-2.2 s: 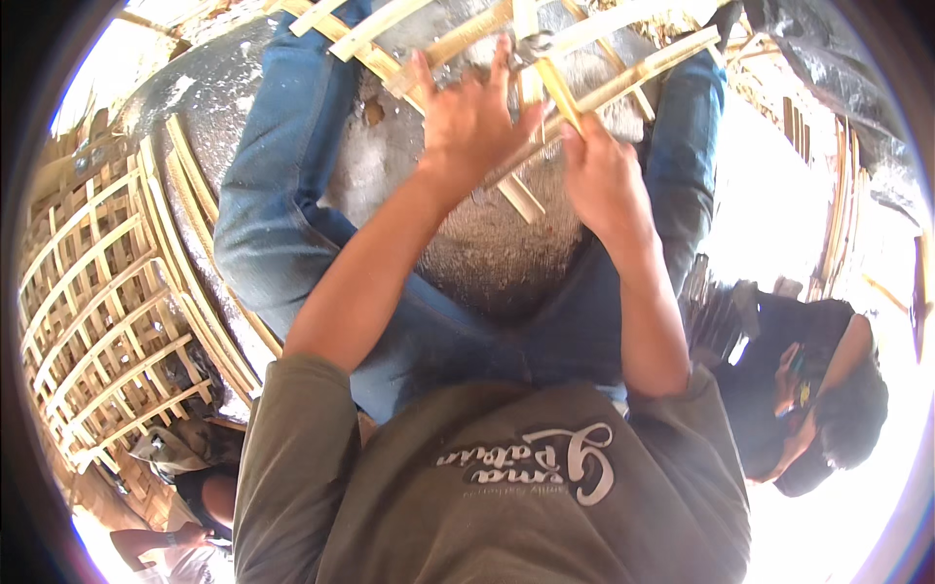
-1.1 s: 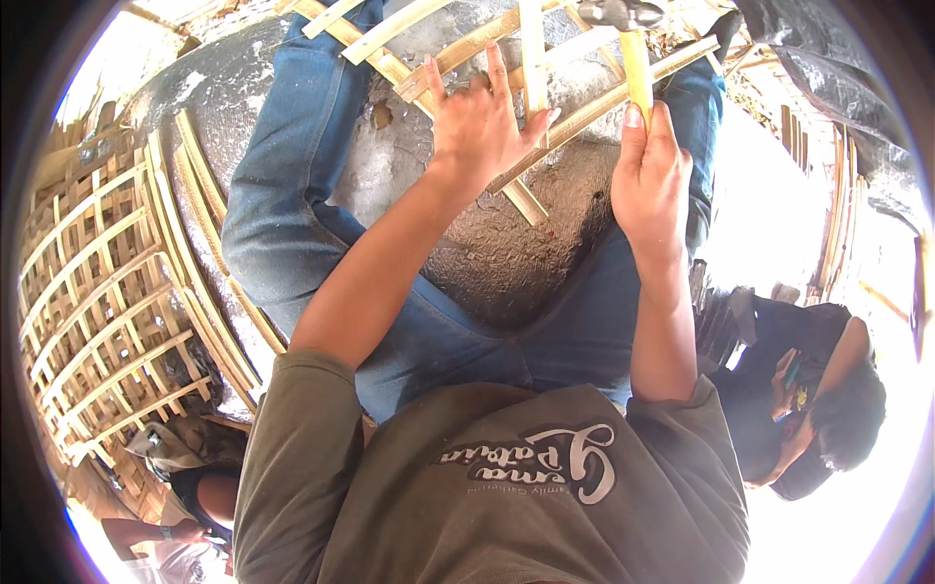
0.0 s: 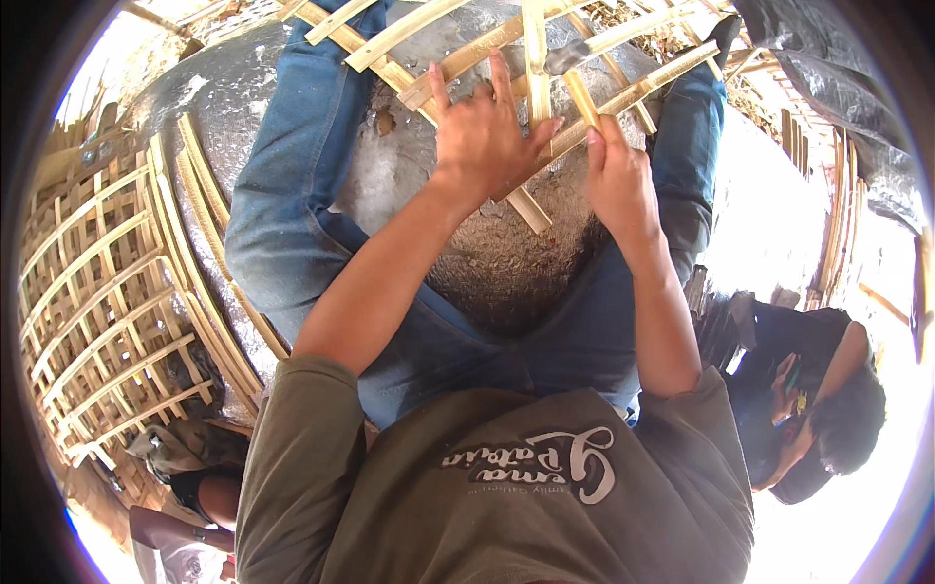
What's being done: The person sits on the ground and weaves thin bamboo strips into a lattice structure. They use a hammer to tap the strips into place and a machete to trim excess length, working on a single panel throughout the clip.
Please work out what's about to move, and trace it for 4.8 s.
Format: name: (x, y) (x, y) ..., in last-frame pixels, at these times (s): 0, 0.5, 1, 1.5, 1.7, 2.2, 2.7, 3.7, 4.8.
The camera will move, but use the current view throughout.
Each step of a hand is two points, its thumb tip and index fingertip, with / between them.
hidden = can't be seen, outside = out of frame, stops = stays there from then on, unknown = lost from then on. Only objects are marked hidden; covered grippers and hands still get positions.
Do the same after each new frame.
hammer with wooden handle: (596, 131) (620, 121) (605, 118) (618, 113) (592, 128) (609, 130) (602, 125) (664, 140) (608, 112)
right hand: (602, 133)/(602, 128) (608, 125)/(607, 126) (596, 121)/(600, 119) (608, 115)/(612, 111) (588, 120)/(593, 116) (590, 133)/(595, 133) (598, 127)/(601, 128) (641, 117)/(638, 92) (604, 106)/(604, 109)

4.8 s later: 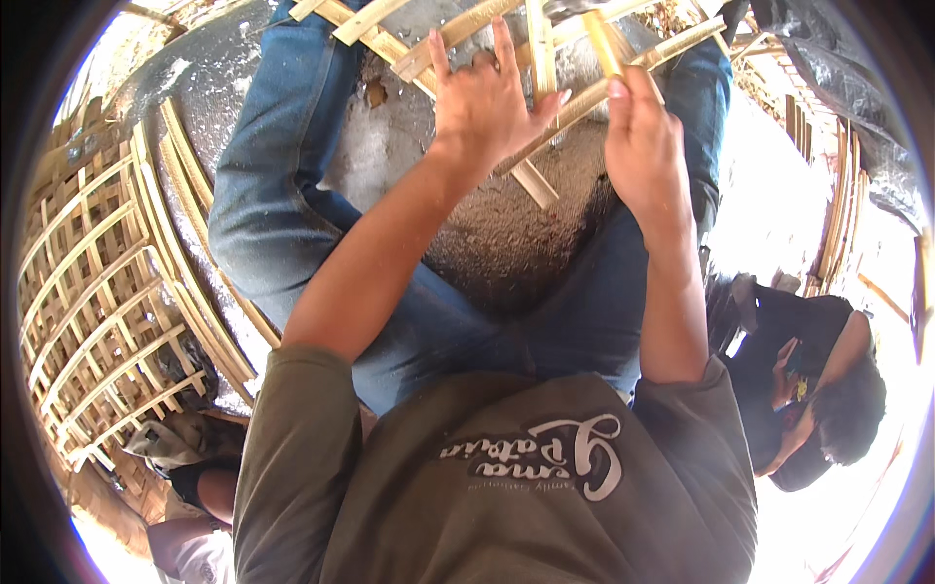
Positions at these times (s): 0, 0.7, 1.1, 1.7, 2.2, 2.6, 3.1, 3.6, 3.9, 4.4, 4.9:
hammer with wooden handle: (621, 91) (597, 104) (708, 155) (699, 200) (695, 196) (703, 211) (699, 281) (670, 271) (724, 326) hidden hidden
bamboo lattice panel with diagonal brace: (516, 6) (519, 3) outside outside outside outside stops
left hand: (561, 103)/(497, 34) (563, 99)/(499, 24) (566, 97)/(502, 27) (540, 73)/(486, 20) (523, 71)/(489, 12) (404, 22)/outside (464, 22)/outside (454, 20)/outside outside unknown
right hand: (617, 83)/(617, 88) (599, 106)/(603, 101) (722, 133)/(694, 135) (722, 182)/(707, 171) (719, 179)/(703, 168) (731, 192)/(712, 178) (703, 267)/(713, 263) (669, 270)/(681, 262) (771, 267)/(810, 250) (793, 208)/(807, 203) (664, 188)/(707, 174)

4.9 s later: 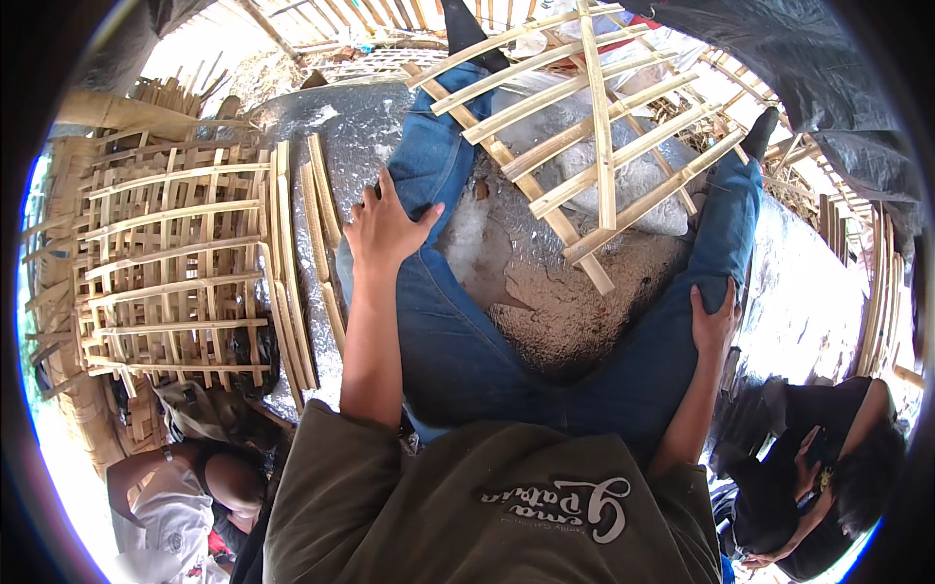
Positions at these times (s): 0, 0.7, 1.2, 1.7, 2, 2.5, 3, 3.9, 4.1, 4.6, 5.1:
left hand: (437, 208)/(379, 170) (446, 212)/(385, 182) (444, 165)/(412, 135) (455, 126)/(450, 121) (453, 141)/(450, 127) (455, 139)/(455, 129) (458, 140)/(457, 131) (448, 130)/(450, 125) (447, 120)/(448, 116) (348, 93)/(318, 118) (380, 102)/(367, 95)

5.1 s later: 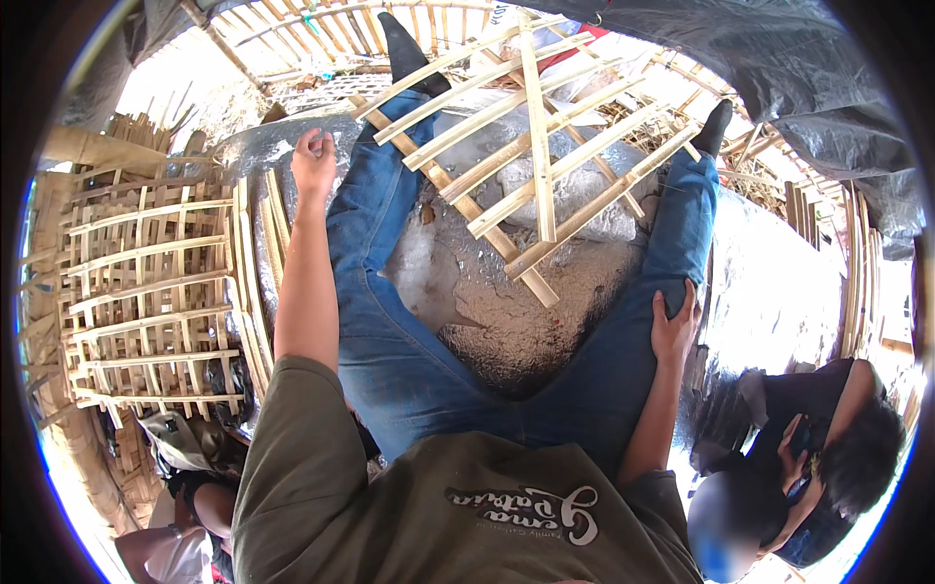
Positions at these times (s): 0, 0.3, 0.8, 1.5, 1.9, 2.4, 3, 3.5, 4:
hammer with wooden handle: hidden hidden hidden hidden hidden hidden (673, 372) (677, 380) (740, 362)
left hand: (328, 135)/(316, 129) (461, 148)/(456, 134) (509, 186)/(495, 170) (499, 174)/(488, 156) stops

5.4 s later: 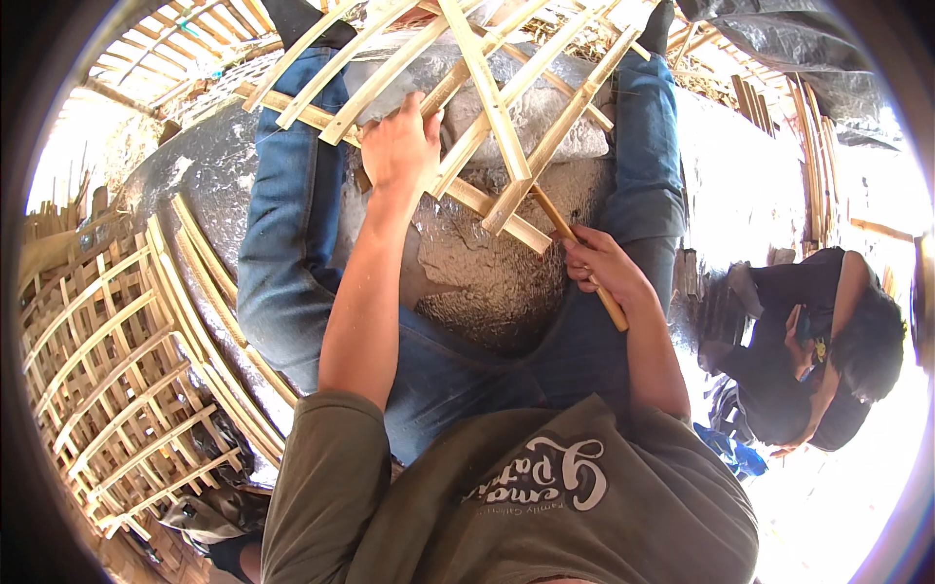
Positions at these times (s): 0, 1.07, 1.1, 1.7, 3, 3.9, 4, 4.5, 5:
hammer with wooden handle: (567, 237) (561, 248) (561, 248) (592, 249) (604, 224) (593, 220) (591, 222) (583, 221) (582, 222)
bamboo lattice panel with diagonal brace: (482, 47) (506, 11) (506, 8) (513, 39) outside outside outside hidden hidden
left hand: (437, 115)/(419, 101) (417, 121)/(399, 95) (414, 124)/(396, 98) (383, 256)/(345, 220) unknown
right hand: (565, 245)/(551, 242) (558, 252)/(539, 248) (558, 254)/(538, 250) (584, 241)/(564, 229) (611, 211)/(587, 197) (596, 212)/(571, 197) (595, 214)/(569, 200) (585, 217)/(561, 203) (583, 219)/(561, 205)

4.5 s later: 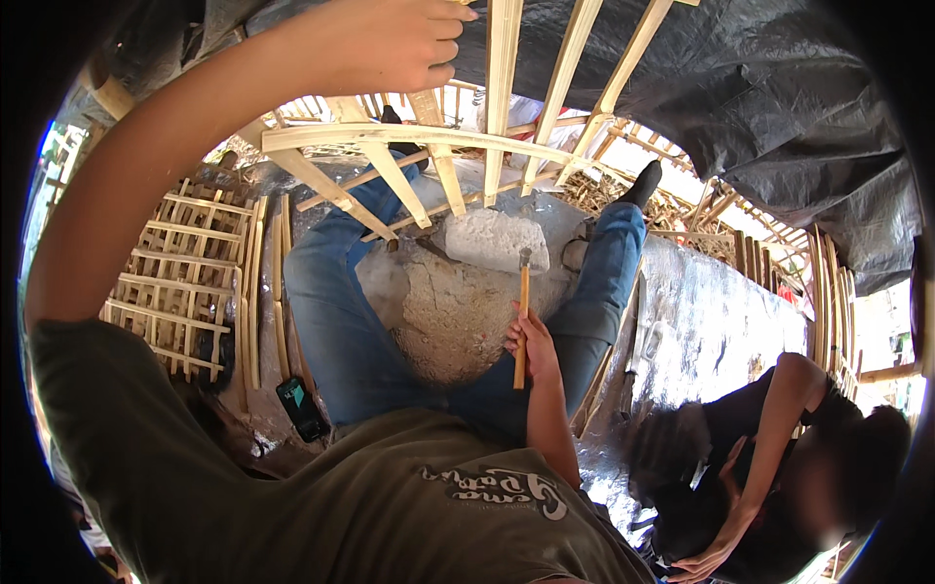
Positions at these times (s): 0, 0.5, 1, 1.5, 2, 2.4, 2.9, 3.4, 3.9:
bamboo lattice panel with diagonal brace: (431, 123) (437, 126) (423, 121) (427, 106) (437, 107) (440, 105) (517, 114) stops
left hand: (412, 70)/(436, 56) (423, 64)/(470, 50) (440, 35)/outside (445, 3)/outside (458, 2)/outside outside (567, 2)/outside (576, 2)/outside (575, 4)/(559, 2)

